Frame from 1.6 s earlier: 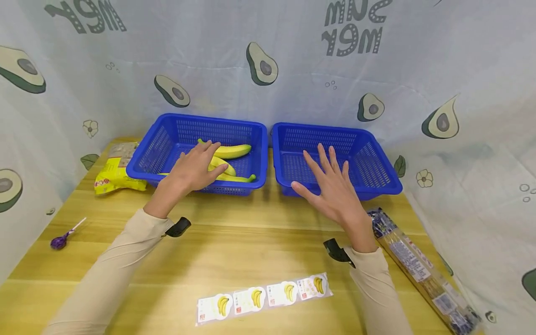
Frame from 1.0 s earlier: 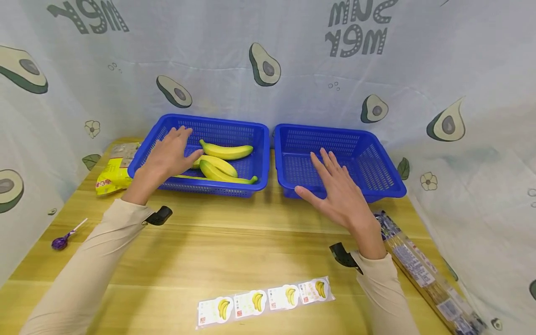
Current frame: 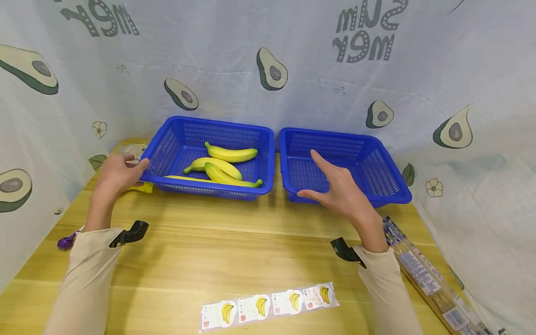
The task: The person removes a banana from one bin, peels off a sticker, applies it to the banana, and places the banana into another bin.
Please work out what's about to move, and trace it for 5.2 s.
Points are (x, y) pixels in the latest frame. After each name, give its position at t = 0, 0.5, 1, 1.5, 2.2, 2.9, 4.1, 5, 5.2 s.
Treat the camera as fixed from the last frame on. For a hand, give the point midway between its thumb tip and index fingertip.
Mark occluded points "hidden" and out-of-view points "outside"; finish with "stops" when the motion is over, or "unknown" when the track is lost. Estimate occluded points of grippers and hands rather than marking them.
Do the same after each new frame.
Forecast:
left hand: (145, 156) (147, 165) stops
right hand: (316, 173) (296, 162) (270, 148) (259, 145) (250, 143) (243, 149) (245, 155) (249, 149) (253, 150)

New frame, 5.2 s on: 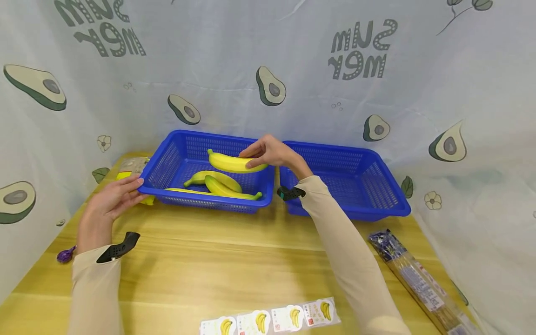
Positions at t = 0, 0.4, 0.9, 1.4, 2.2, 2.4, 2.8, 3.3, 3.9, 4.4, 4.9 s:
yellow banana: (237, 165) (241, 171) (252, 181) (260, 203) (264, 231) (267, 234) (271, 241) (273, 244) (274, 247) stops
left hand: (152, 178) (151, 179) (152, 180) (152, 181) (152, 180) (152, 179) (152, 180) (151, 180) (166, 191) (233, 230) (283, 273)
right hand: (252, 161) (259, 168) (273, 181) (283, 202) (287, 233) (288, 236) (290, 242) (293, 246) stops

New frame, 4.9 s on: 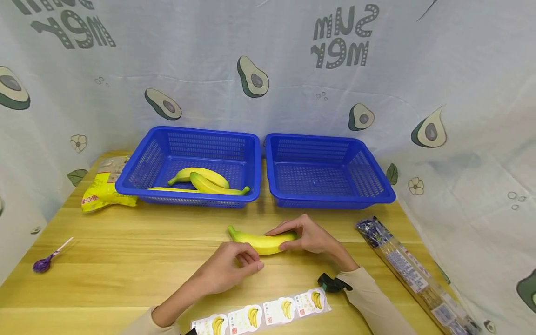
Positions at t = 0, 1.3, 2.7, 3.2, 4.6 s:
white banana sticker: (310, 301) (310, 301) (302, 293) (298, 276) (278, 248)
strip of banana stickers on backing film: (262, 314) (274, 305) (270, 302) (259, 294) (250, 264)
left hand: (272, 268) (286, 310) (287, 304) (282, 288) (275, 250)

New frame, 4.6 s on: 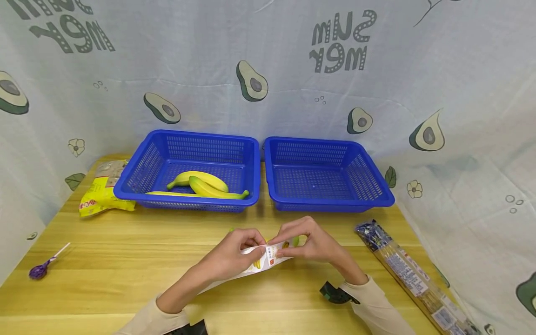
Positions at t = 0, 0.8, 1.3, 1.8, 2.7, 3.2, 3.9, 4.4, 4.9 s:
strip of banana stickers on backing film: (250, 268) (250, 269) (251, 270) (250, 270) (252, 282) (250, 296) stops
left hand: (275, 254) (278, 255) (279, 256) (277, 256) (281, 270) (288, 286) (286, 292) (277, 267) (268, 247)
right hand: (284, 253) (283, 254) (286, 257) (292, 253) (298, 250) (294, 245) (288, 242) stops

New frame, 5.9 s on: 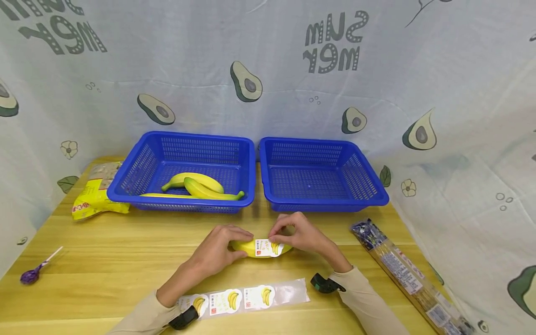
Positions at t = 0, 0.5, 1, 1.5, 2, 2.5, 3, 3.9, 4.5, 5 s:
yellow banana: (258, 248) (259, 248) (257, 248) (258, 248) (259, 247) (259, 247) (261, 250) (266, 253) (278, 254) (294, 253)
white banana sticker: (269, 248) (268, 247) (267, 249) (267, 248) (268, 247) (268, 246) (268, 250) (274, 254) (289, 257) (305, 258)
right hand: (279, 243) (277, 243) (268, 250) (271, 249) (278, 248) (283, 245) (279, 247) (274, 247) (288, 249) (304, 247)

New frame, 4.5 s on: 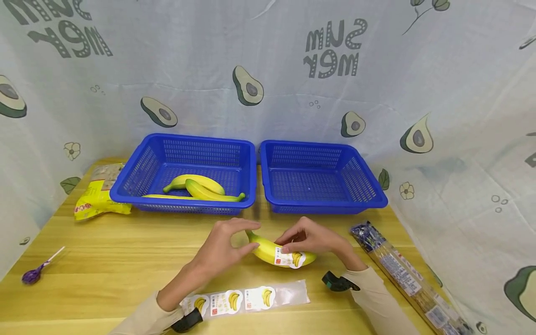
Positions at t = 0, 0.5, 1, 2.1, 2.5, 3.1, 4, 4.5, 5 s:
yellow banana: (279, 255) (294, 254) (300, 245) (294, 198) (290, 182) (285, 173) (282, 176) (282, 180) (279, 182)
white banana sticker: (289, 258) (305, 258) (310, 251) (299, 204) (292, 186) (283, 171) (280, 173) (280, 179) (277, 184)
left hand: (268, 237) (269, 225) (279, 218) (280, 204) stops
right hand: (289, 250) (304, 247) (310, 239) (306, 191) (302, 174) (296, 160) (294, 165) (293, 173) (290, 180)

